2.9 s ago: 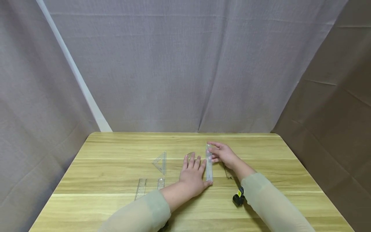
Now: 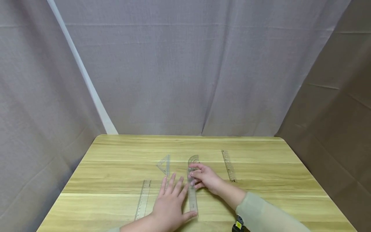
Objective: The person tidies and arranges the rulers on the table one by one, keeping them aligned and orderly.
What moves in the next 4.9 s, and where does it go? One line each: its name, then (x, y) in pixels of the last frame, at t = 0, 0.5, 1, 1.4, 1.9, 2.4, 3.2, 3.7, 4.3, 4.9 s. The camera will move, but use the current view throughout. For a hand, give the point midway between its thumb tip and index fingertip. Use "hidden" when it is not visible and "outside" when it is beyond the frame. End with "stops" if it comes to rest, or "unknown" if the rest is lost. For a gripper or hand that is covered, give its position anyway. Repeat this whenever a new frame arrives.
clear straight ruler with fine markings: (192, 191) (188, 196) (184, 200) (184, 202) stops
left hand: (199, 197) (195, 201) (192, 206) (191, 209) unknown
right hand: (196, 169) (192, 173) (188, 177) (187, 180) (186, 181) (185, 181) (187, 182) (187, 182) (190, 183) (190, 184)

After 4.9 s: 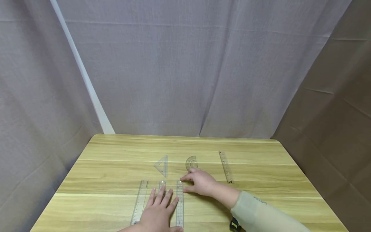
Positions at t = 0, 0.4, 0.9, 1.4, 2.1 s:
left hand: (188, 212) (187, 212) (187, 211) (187, 211) (187, 192)
right hand: (188, 185) (187, 185) (188, 184) (187, 183) (194, 180)

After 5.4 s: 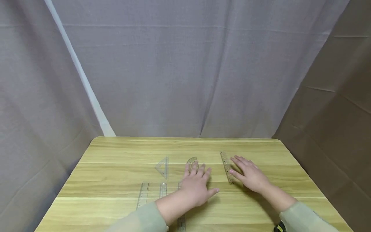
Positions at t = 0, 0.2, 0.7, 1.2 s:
left hand: (221, 177) (224, 176) (230, 176) (234, 174)
right hand: (236, 164) (236, 162) (235, 157) (234, 155)

